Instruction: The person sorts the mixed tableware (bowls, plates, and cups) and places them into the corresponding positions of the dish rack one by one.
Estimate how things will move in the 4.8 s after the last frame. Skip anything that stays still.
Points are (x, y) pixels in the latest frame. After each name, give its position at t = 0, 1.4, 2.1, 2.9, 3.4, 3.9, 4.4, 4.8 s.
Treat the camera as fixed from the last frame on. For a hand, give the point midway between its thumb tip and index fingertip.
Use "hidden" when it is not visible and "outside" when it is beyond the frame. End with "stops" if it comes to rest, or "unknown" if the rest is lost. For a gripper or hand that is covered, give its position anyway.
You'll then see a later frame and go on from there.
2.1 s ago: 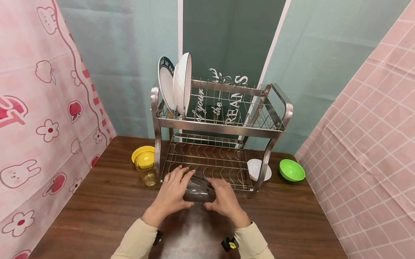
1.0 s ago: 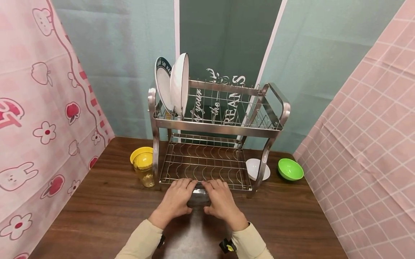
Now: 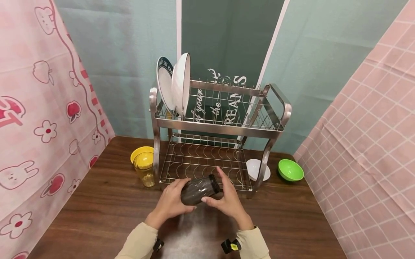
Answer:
dark gray glass cup: (200, 190) (205, 189) (204, 192) (211, 184) (218, 178) (224, 173) (228, 168) (230, 162)
left hand: (196, 195) (206, 196) (203, 200) (187, 186) (172, 180) (163, 177) (158, 176) (156, 174)
right hand: (214, 185) (216, 180) (213, 183) (217, 181) (225, 174) (231, 169) (233, 162) (236, 158)

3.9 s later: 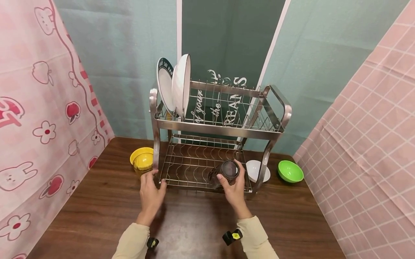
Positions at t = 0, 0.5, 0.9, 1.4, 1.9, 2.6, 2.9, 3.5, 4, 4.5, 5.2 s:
dark gray glass cup: (224, 174) (228, 169) (230, 163) (233, 159) (235, 154) (236, 150) (237, 146) stops
right hand: (231, 170) (233, 163) (236, 159) (238, 156) (240, 149) (240, 146) (241, 142) (244, 141) (244, 141) (245, 141) (247, 138)

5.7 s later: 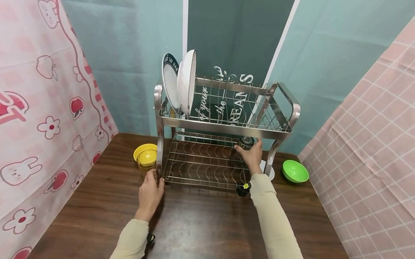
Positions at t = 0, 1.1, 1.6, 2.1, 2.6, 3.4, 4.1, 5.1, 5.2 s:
left hand: (160, 177) (154, 178) (148, 176) (145, 175) (146, 171) (146, 168) stops
right hand: (253, 141) (249, 155) (251, 159) (259, 165) (270, 174) (270, 178) stops

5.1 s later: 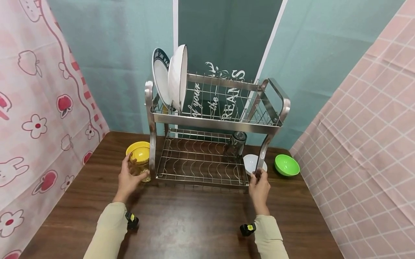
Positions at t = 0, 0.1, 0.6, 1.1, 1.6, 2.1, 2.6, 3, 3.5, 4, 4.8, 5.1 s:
amber glass cup: (141, 165) (141, 165) (141, 165) (141, 165) (142, 165) (136, 160) (136, 161) (136, 163) (135, 164) (135, 168) (142, 171) (147, 172)

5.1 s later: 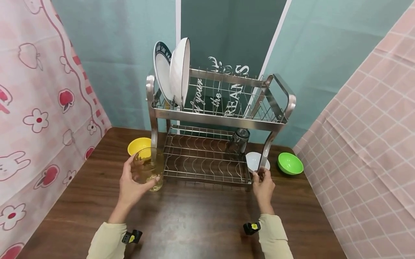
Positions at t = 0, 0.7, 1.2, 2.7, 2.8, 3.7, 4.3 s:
amber glass cup: (148, 168) (165, 167) (170, 166) (182, 165) (183, 166) (189, 168) (197, 172)
left hand: (149, 168) (166, 167) (171, 167) (183, 165) (184, 166) (189, 168) (198, 173)
right hand: (263, 172) (263, 173) (263, 173) (247, 181) (244, 181) (212, 183) (203, 182)

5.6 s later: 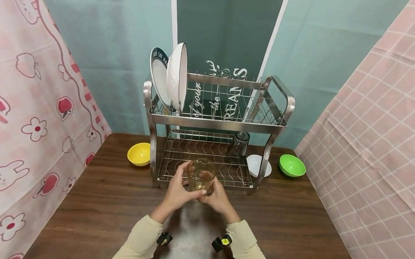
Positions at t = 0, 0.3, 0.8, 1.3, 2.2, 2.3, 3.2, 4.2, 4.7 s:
amber glass cup: (201, 177) (201, 177) (201, 176) (201, 181) (197, 188) (197, 188) (205, 184) (205, 178) (205, 179)
left hand: (201, 178) (199, 178) (197, 179) (197, 182) (195, 187) (195, 187) (196, 186) (200, 184) (199, 184)
right hand: (202, 186) (203, 185) (212, 184) (212, 184) (210, 186) (210, 186) (218, 174) stops

